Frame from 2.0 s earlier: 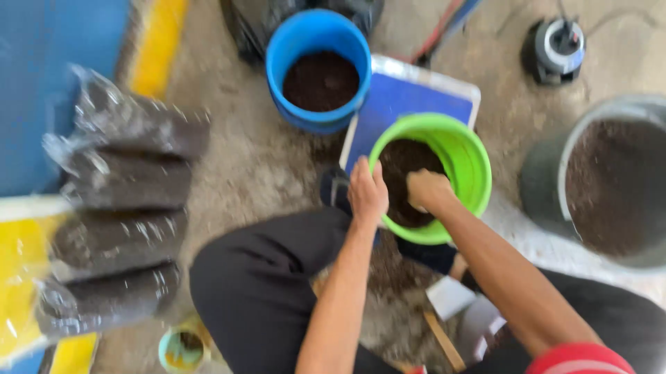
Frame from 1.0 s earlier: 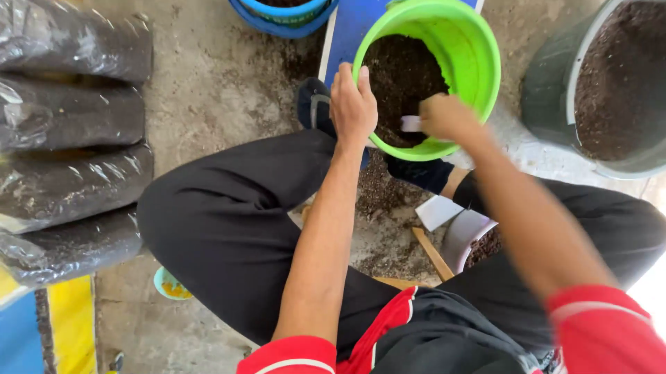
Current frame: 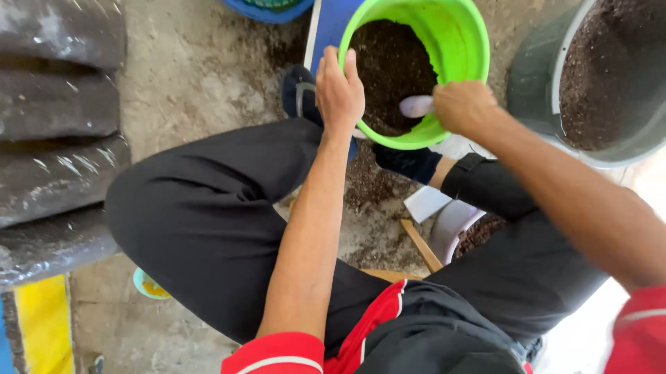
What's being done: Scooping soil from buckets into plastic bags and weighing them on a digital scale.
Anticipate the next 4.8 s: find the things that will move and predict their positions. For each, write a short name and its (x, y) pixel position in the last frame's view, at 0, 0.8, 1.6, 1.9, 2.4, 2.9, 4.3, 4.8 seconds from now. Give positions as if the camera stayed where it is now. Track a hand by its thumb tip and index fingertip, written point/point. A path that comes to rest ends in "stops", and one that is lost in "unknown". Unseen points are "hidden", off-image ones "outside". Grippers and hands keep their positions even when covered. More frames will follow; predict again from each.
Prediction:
green plastic bucket: (413, 69) (407, 60) (413, 69) (413, 64) (411, 58) (419, 71) (407, 78) (411, 86)
pink plastic scoop: (418, 106) (435, 73) (431, 83) (411, 82) hidden hidden (422, 104) (421, 113)
left hand: (351, 52)/(343, 56) (349, 42)/(339, 46) (355, 50)/(348, 56) (355, 44)/(347, 51) (353, 38)/(344, 43) (353, 46)/(344, 54) (342, 98)/(341, 112) (343, 93)/(343, 108)
right hand: (445, 114)/(448, 106) (438, 77)/(465, 76) (435, 92)/(440, 82) (422, 100)/(424, 88) (399, 78)/(404, 71) (390, 86)/(392, 82) (417, 110)/(439, 107) (427, 110)/(435, 106)

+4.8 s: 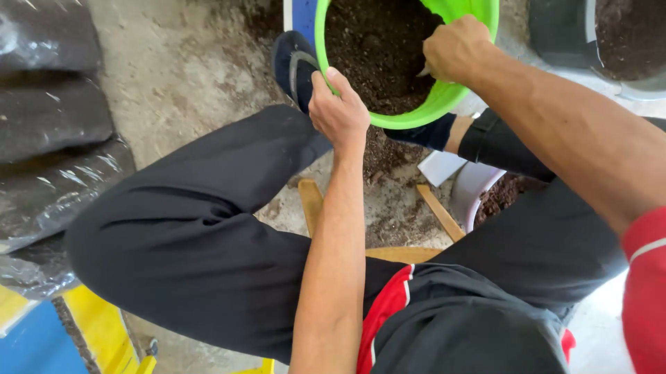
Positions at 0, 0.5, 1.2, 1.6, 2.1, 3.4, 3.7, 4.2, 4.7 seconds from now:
green plastic bucket: (407, 44) (397, 55) (397, 63) (388, 70) (397, 72) (408, 27) (410, 34) (410, 44) (398, 48)
pink plastic scoop: (426, 70) (415, 47) (435, 39) (416, 82) (412, 81) (437, 60) (463, 72) (438, 77) (415, 81)
left hand: (328, 66)/(331, 82) (333, 66)/(335, 81) (329, 68)/(332, 81) (325, 68)/(330, 84) (328, 66)/(329, 80) (308, 33)/(311, 51) outside (331, 39)/(311, 31) (321, 55)/(307, 58)
right hand: (433, 65)/(442, 58) (425, 64)/(448, 61) (418, 58)/(435, 54) (407, 89)/(452, 86) (416, 83)/(446, 77) (462, 75)/(483, 73) (464, 82)/(505, 67) (404, 99)/(417, 90) (416, 89)/(441, 86)

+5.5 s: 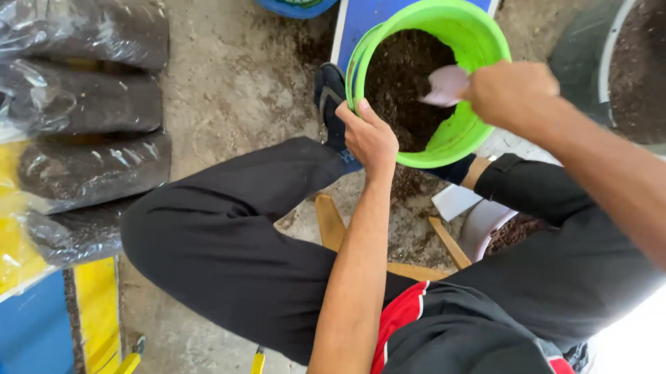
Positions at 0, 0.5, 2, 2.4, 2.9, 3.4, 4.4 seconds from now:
green plastic bucket: (430, 83) (430, 89) (440, 81) (426, 86) (423, 83) (414, 88) (419, 76)
pink plastic scoop: (447, 87) hidden (443, 121) (427, 103) (446, 95) (422, 124) (419, 125)
left hand: (363, 103)/(353, 105) (367, 112)/(355, 111) (386, 38)/(371, 56) (368, 91)/(369, 104) (364, 94)/(366, 107) (358, 96)/(360, 109) (362, 90)/(361, 99)
right hand: (460, 98)/(491, 100) (421, 75)/(432, 75) (442, 120)/(459, 127) (430, 105)/(458, 109) (455, 99)/(475, 94) (425, 130)/(443, 118) (418, 132)/(440, 128)

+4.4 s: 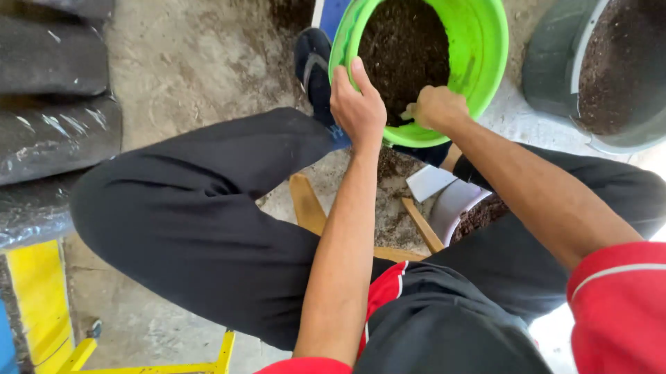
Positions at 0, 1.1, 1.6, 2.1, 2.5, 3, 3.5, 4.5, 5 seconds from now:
green plastic bucket: (420, 60) (420, 73) (418, 73) (425, 65) (427, 69) (432, 71) (454, 89) (444, 92) (458, 92)
pink plastic scoop: (408, 112) hidden (454, 120) (417, 101) (397, 108) (480, 75) (464, 97) (432, 95) (415, 144)
left hand: (358, 70)/(355, 80) (362, 71)/(359, 85) (360, 70)/(358, 86) (360, 66)/(357, 75) (359, 74)/(356, 84) (376, 24)/(357, 36) (402, 119)/(388, 117) (389, 149)/(366, 132) (350, 179)/(367, 144)
right hand: (407, 120)/(429, 117) (423, 68)/(431, 68) (494, 143)/(477, 119) (449, 119)/(423, 103) (409, 120)/(408, 113) (495, 131)/(501, 92) (466, 156)/(470, 114) (485, 152)/(483, 164) (467, 142)/(491, 111)

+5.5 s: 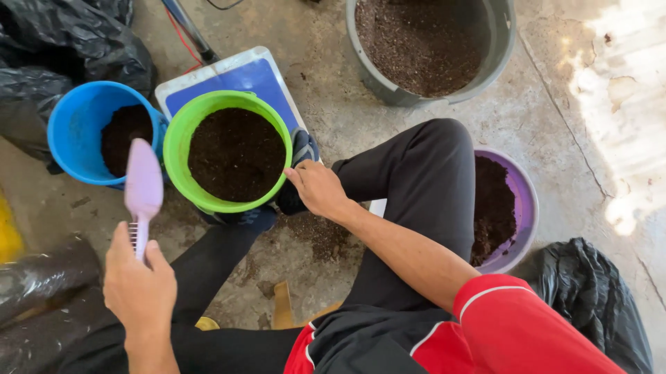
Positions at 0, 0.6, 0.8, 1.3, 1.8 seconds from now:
green plastic bucket: (228, 153) (236, 164) (245, 171) (258, 172) (254, 148)
pink plastic scoop: (144, 187) (97, 174) (96, 172) (42, 161) outside
left hand: (156, 248)/(129, 224) (149, 165)/(147, 177) (154, 169)/(149, 181) (67, 181)/(42, 193) (32, 241)/(12, 235)
right hand: (284, 176)/(292, 178) (277, 183)/(295, 157) (288, 183)/(302, 168) (298, 179)/(310, 168) (302, 152)/(311, 165)

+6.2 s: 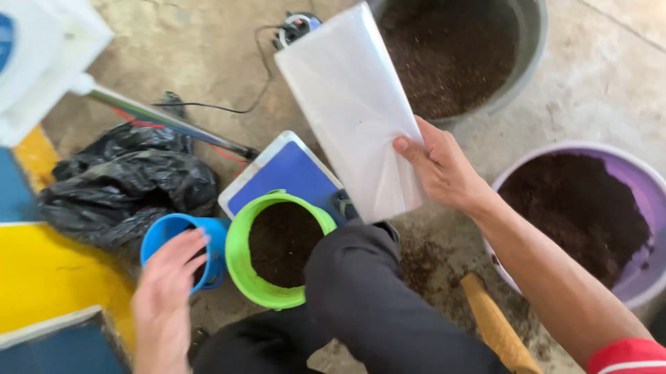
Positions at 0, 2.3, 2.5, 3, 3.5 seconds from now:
clear plastic bag: hidden (180, 260) (178, 288) (137, 333) (141, 279)
right hand: (397, 142)/(386, 129) (186, 251)/(183, 242) (176, 277)/(180, 274) (146, 320)/(168, 330) (247, 165)/(189, 197)

